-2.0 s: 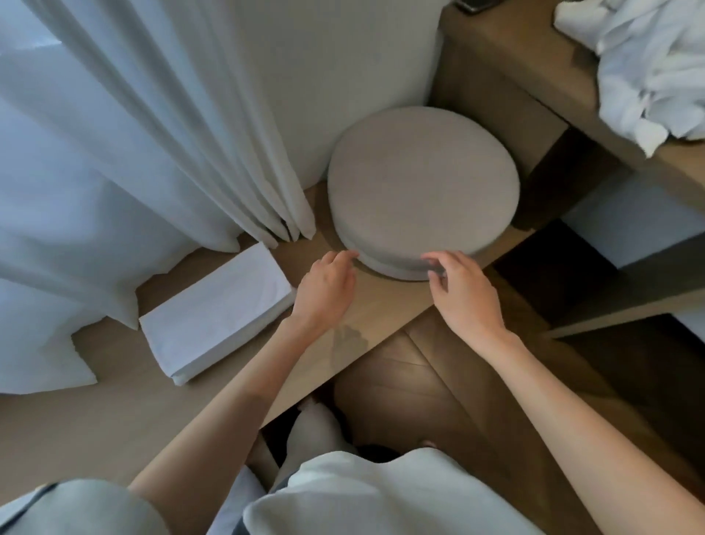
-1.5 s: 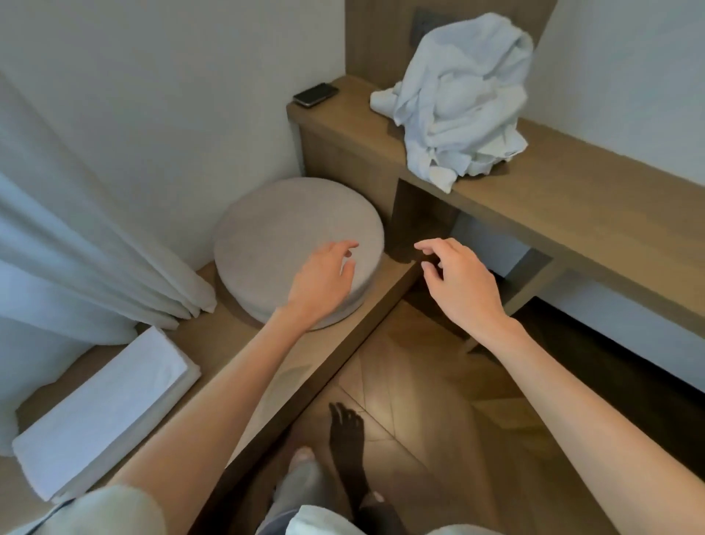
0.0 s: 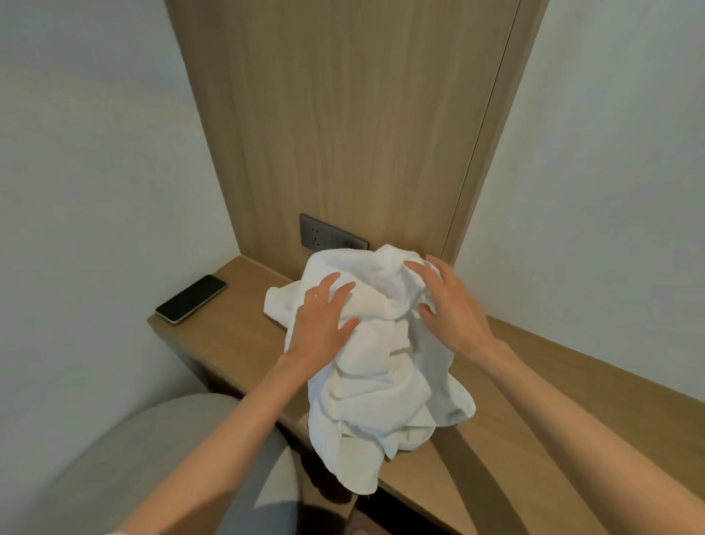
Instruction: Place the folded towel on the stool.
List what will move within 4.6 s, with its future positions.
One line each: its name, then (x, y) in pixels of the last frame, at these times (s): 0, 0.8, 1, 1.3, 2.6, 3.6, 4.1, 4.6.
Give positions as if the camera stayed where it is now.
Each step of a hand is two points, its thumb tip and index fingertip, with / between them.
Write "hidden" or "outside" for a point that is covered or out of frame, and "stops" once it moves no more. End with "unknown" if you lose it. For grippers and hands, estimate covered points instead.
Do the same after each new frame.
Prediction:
white hand towel: (374, 281) (368, 224) (365, 213) (406, 174) outside (610, 418) stops
left hand: (358, 314)/(351, 282) (312, 180)/(321, 184) (304, 131)/(310, 135) (322, 44)/(330, 45) outside outside/(571, 532) outside outside
right hand: (423, 302)/(410, 263) (418, 168)/(408, 153) (425, 110)/(409, 98) outside outside outside outside outside

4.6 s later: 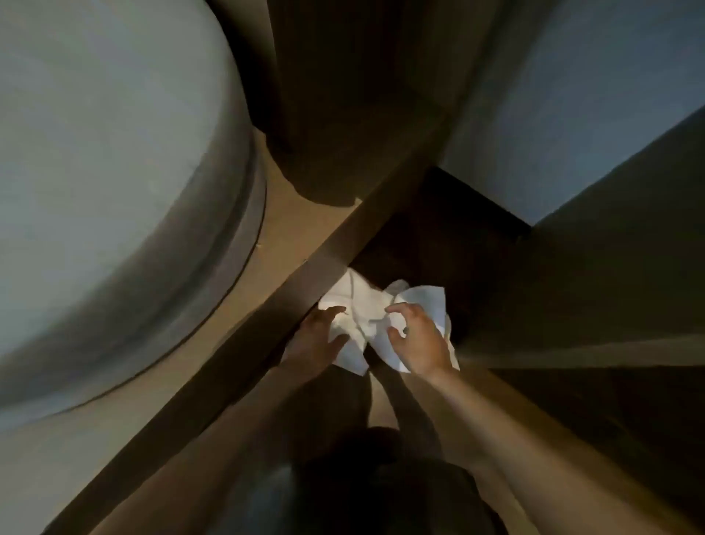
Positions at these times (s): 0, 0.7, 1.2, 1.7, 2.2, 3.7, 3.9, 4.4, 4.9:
crumpled white towel: (380, 320) (372, 321) (384, 313) hidden hidden outside outside hidden outside
left hand: (347, 333)/(343, 305) (348, 341)/(339, 314) (386, 327)/(368, 262) unknown
right hand: (387, 324)/(385, 307) (381, 309)/(380, 302) (454, 253)/(442, 233) unknown

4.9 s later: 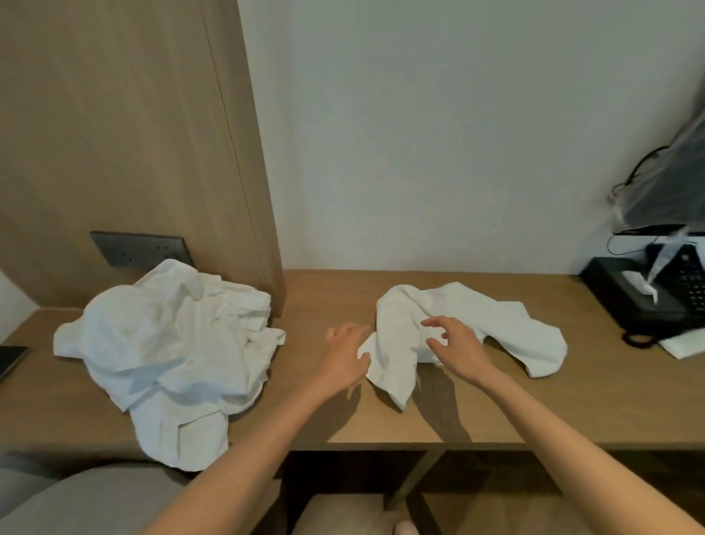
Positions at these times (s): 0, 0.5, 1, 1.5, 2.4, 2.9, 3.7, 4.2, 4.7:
white hand towel: (463, 314) (461, 316) (438, 324) (421, 299) (429, 289) (432, 295) (431, 298) (415, 327) (410, 335)
left hand: (366, 349)/(366, 322) (366, 352)/(355, 341) (341, 339)/(337, 346) (307, 270)/(304, 274) (362, 288)/(362, 286) (380, 336)/(378, 323) (332, 369)/(333, 370) (278, 410)/(289, 402) (349, 362)/(362, 352)
right hand: (427, 337)/(422, 321) (418, 308)/(409, 299) (398, 305)/(392, 284) (413, 258)/(417, 262) (390, 298)/(385, 297) (413, 339)/(412, 332) (406, 333)/(390, 342) (380, 390)/(360, 395) (434, 346)/(419, 341)

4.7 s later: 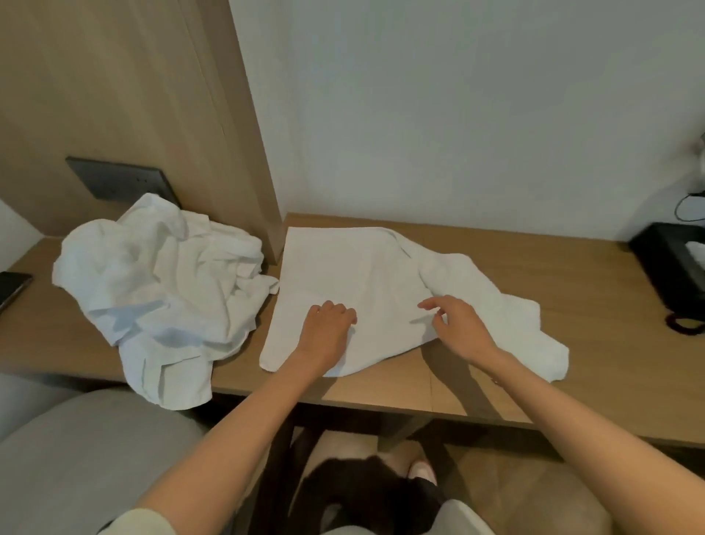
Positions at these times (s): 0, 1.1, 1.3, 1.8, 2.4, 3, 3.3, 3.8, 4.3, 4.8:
white hand towel: (408, 298) (454, 285) (454, 287) (442, 294) (455, 289) (461, 283) (469, 284) (487, 281) (482, 293) (501, 308)
left hand: (338, 320)/(355, 310) (452, 318)/(444, 296) (451, 324)/(443, 302) (445, 334)/(441, 310) (494, 301)/(489, 275) (514, 283)/(511, 269) (515, 282)/(511, 268) (548, 273)/(530, 268) (499, 331)/(504, 313) (513, 330)/(512, 338)
right hand: (435, 312)/(419, 305) (545, 287)/(536, 290) (546, 300)/(534, 299) (544, 345)/(530, 323) (580, 245)/(565, 246) (573, 287)/(578, 264) (595, 265)/(592, 265) (609, 260)/(610, 260) (594, 338)/(605, 357) (679, 295)/(678, 299)

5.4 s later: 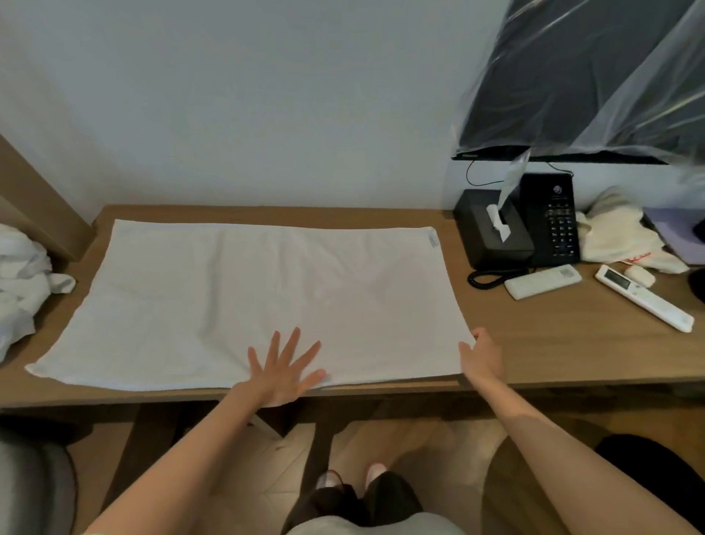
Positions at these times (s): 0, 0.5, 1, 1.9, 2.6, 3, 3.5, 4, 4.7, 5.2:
white hand towel: (270, 303) (286, 314) (281, 306) (276, 292) (291, 290) (296, 288) (295, 292) (287, 308) (285, 307) (278, 310)
left hand: (321, 375)/(313, 335) (298, 388)/(269, 350) (323, 313)/(309, 283) (323, 260)/(326, 239) (332, 239)/(325, 223) (348, 282)/(343, 262) (361, 307)/(354, 284) (309, 336)/(302, 309) (149, 334)/(142, 310) (111, 340)/(77, 328)
right hand: (464, 343)/(468, 337) (396, 382)/(395, 350) (356, 327)/(351, 299) (363, 263)/(362, 241) (394, 240)/(406, 224) (389, 284)/(391, 263) (388, 316)/(394, 293) (389, 328)/(393, 307) (217, 326)/(218, 297) (179, 334)/(203, 303)

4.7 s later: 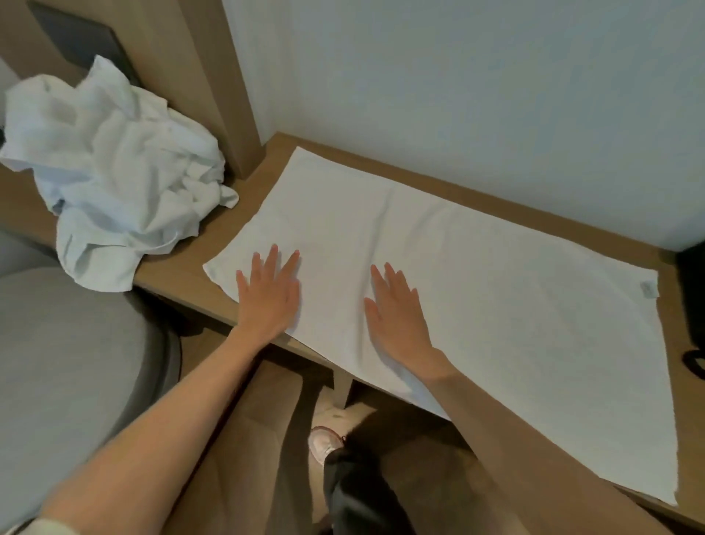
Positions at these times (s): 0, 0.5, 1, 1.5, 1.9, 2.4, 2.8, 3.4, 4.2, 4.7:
white hand towel: (441, 303) (429, 303) (437, 301) (425, 295) (408, 282) (395, 274) (372, 269) (358, 264) (373, 266) (478, 296)
left hand: (296, 278)/(295, 250) (260, 270)/(234, 246) (275, 255)/(250, 228) (325, 235)/(322, 212) (292, 218)/(284, 197) (259, 212)/(259, 197) (217, 251)/(204, 239) (198, 255)/(193, 261) (243, 199)/(234, 179) (423, 274)/(427, 255)
right hand: (366, 297)/(373, 265) (321, 289)/(346, 263) (371, 266)/(374, 246) (374, 258)/(386, 235) (326, 212)/(325, 190) (322, 200)/(324, 183) (274, 172)/(262, 166) (275, 153)/(280, 163) (351, 137)/(352, 105) (490, 189)/(499, 142)

